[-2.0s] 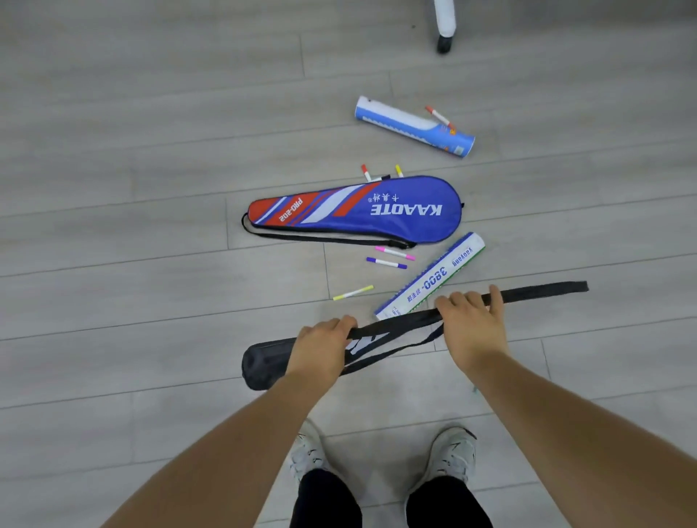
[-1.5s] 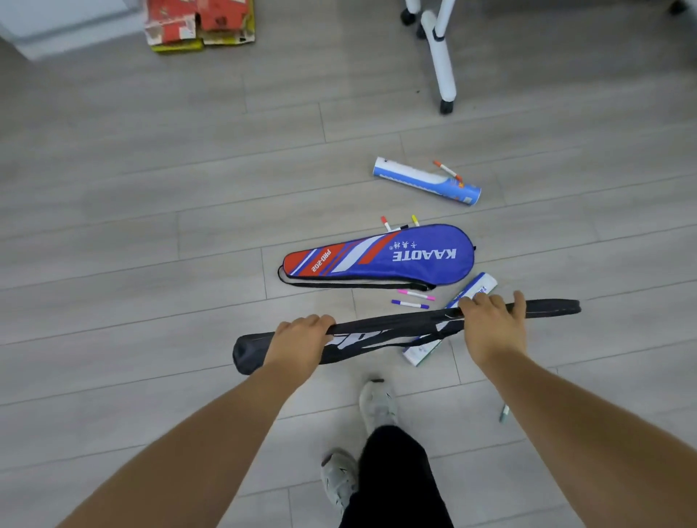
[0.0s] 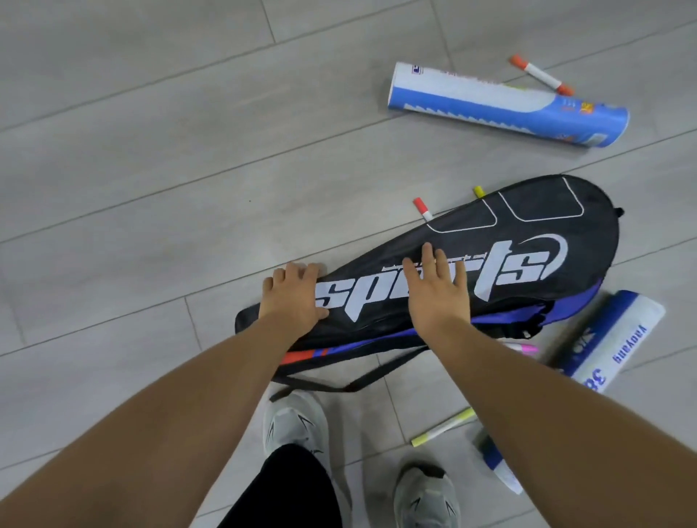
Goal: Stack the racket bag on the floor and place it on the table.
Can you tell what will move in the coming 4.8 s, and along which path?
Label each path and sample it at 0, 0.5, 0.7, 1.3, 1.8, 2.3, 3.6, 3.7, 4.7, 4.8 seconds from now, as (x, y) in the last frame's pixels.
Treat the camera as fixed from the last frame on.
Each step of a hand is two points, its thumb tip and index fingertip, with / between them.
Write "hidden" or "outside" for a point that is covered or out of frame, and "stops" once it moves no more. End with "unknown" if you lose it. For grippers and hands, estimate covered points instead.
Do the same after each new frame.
black racket bag: (452, 270) (466, 267) (495, 243) hidden hidden hidden hidden hidden hidden hidden
blue and red racket bag: (479, 323) (522, 310) (625, 294) hidden hidden hidden hidden hidden hidden hidden
left hand: (326, 308)/(319, 268) (331, 298)/(333, 283) (347, 259)/(360, 255) unknown
right hand: (428, 299)/(411, 250) (450, 321)/(434, 260) (503, 297)/(484, 222) unknown

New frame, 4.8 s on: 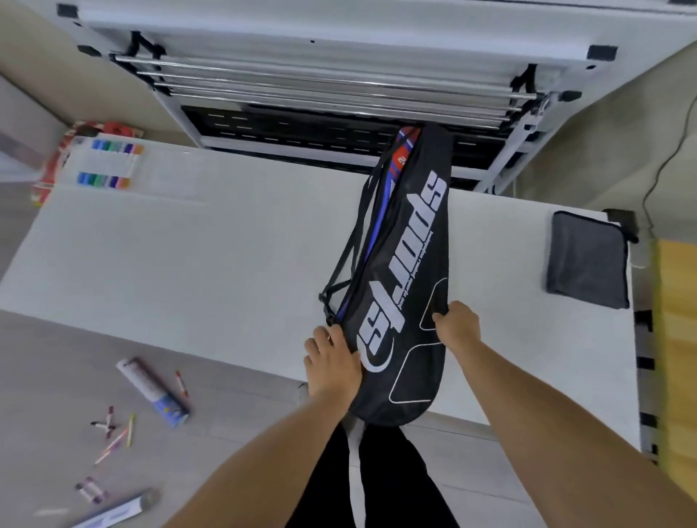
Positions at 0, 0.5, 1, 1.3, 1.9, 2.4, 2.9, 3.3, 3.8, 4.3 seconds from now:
black racket bag: (405, 278) (349, 280) (339, 278) (342, 277) (348, 272) (365, 282) (368, 287) (370, 269) (368, 231) (381, 209)
blue and red racket bag: (372, 237) (363, 212) (364, 193) hidden hidden hidden hidden hidden (339, 282) (357, 253)
left hand: (356, 354)/(336, 333) (268, 320)/(267, 317) (264, 328)/(269, 333) (271, 330)/(272, 332) (267, 346)/(268, 337) (274, 333)/(277, 323) (286, 367)/(276, 354) (256, 289)/(244, 261) (300, 294)/(317, 266) (304, 255)/(324, 234)
right hand: (438, 314)/(445, 317) (372, 332)/(384, 344) (391, 296)/(394, 305) (394, 289)/(396, 290) (350, 271)/(330, 255) (374, 277)/(355, 257) (376, 282)/(363, 271) (381, 269)/(368, 251) (378, 241)/(378, 220) (428, 272)/(423, 252)

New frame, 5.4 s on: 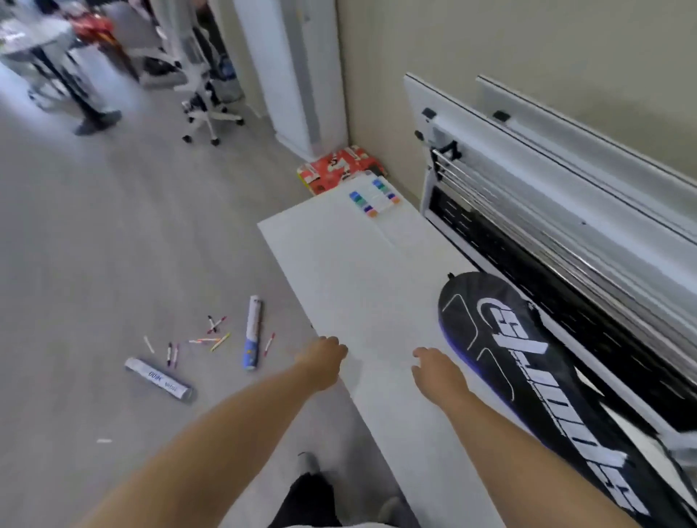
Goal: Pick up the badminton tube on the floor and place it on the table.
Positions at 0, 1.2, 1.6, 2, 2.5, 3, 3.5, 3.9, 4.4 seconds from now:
green and white Yaoyang tube: (159, 379) (159, 379) (159, 379) (159, 379) (159, 379) (172, 381) (181, 380) (183, 374) (157, 304)
blue and white badminton tube: (253, 332) (253, 332) (253, 332) (253, 332) (253, 332) (249, 329) (251, 330) (238, 326) (209, 279)
left hand: (329, 360)/(339, 354) (47, 361)/(54, 360) (91, 351)/(102, 340) (143, 378)/(155, 367) (174, 395)/(184, 376) (188, 402)/(199, 384) (191, 379)/(181, 388) (194, 379)/(184, 384) (153, 324)/(146, 324)
right hand: (416, 364)/(414, 352) (151, 313)/(154, 317) (172, 304)/(172, 308) (212, 344)/(211, 343) (243, 357)/(239, 354) (240, 364)/(239, 358) (234, 359)/(249, 353) (226, 354)/(238, 348) (188, 307)/(205, 301)

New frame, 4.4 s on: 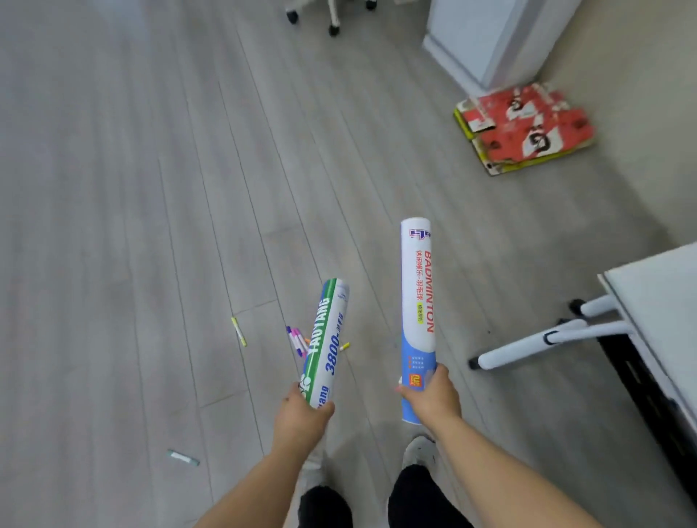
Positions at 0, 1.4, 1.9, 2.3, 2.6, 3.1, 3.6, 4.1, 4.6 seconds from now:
green and white Yaoyang tube: (323, 348) outside outside outside outside outside outside outside outside
blue and white badminton tube: (418, 320) outside outside outside outside hidden hidden outside hidden
left hand: (332, 405)/(311, 392) outside outside outside outside unknown
right hand: (398, 387)/(424, 376) outside outside outside outside outside outside outside outside

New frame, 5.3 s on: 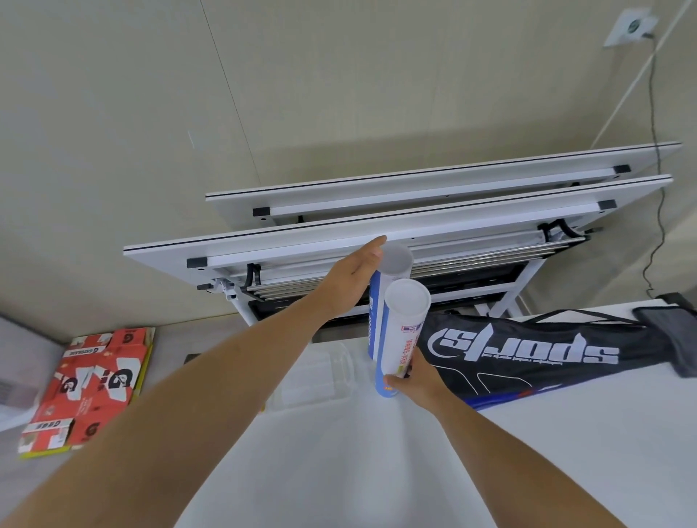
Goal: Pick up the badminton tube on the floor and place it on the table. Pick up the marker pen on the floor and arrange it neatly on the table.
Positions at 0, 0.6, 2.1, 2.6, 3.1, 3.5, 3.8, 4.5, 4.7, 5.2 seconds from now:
blue and white badminton tube: (399, 340) (402, 351) (400, 444) hidden hidden hidden hidden hidden hidden hidden
left hand: (380, 250)/(385, 238) (373, 281)/(364, 264) outside unknown
right hand: (385, 382)/(398, 349) (389, 395)/(399, 353) outside outside outside outside outside outside outside outside

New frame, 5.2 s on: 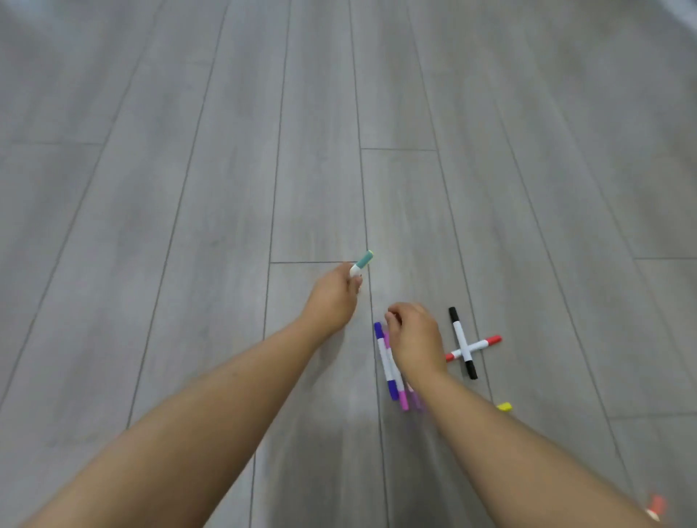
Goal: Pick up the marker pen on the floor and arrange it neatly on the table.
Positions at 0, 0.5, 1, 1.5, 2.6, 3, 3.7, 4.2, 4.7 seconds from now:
teal marker: (356, 269) (374, 362) (364, 387) (368, 387) hidden hidden (412, 318) (475, 340) (534, 341)
pale yellow-green marker: (312, 333) (376, 359) (367, 379) (376, 373) (463, 353) (450, 358) (409, 323) (474, 334) (529, 352)
dark blue marker: (386, 360) (385, 365) (373, 378) (376, 368) (462, 345) (447, 350) (409, 311) (472, 329) (518, 333)
pink marker: (396, 373) (396, 373) (407, 372) (444, 347) (636, 508) (508, 424) (466, 409) (488, 428) (648, 454)
light purple marker: (412, 389) (406, 360) (409, 387) (451, 358) (649, 518) (534, 446) (493, 423) (507, 432) outside
orange marker: (453, 388) (453, 388) (453, 388) (453, 388) (453, 388) (453, 388) (445, 400) (487, 412) (666, 440)
yellow marker: (502, 407) (502, 407) (502, 407) (502, 407) (502, 407) (502, 407) (466, 396) (482, 420) hidden
black marker: (463, 343) (463, 343) (463, 343) (463, 343) (458, 341) (442, 358) hidden hidden hidden
red marker: (472, 348) (472, 348) (472, 348) (472, 348) (472, 348) (472, 348) (472, 348) (475, 330) hidden
red-orange marker: (653, 512) (653, 512) (653, 512) (653, 512) outside (516, 422) (466, 403) (486, 417) (655, 447)
left hand: (355, 275)/(358, 279) (367, 351)/(383, 343) (348, 382)/(351, 368) (361, 371)/(366, 356) (444, 343)/(472, 334) (441, 352)/(442, 340) (391, 322)/(395, 310) (468, 341)/(460, 327) (507, 340)/(506, 329)
right hand: (392, 314)/(386, 321) (400, 368)/(406, 368) (408, 388)/(417, 383) (469, 362)/(459, 346) (632, 522)/outside (516, 442)/(519, 420) (481, 405)/(476, 397) (514, 446)/(506, 421) (674, 471)/(662, 436)

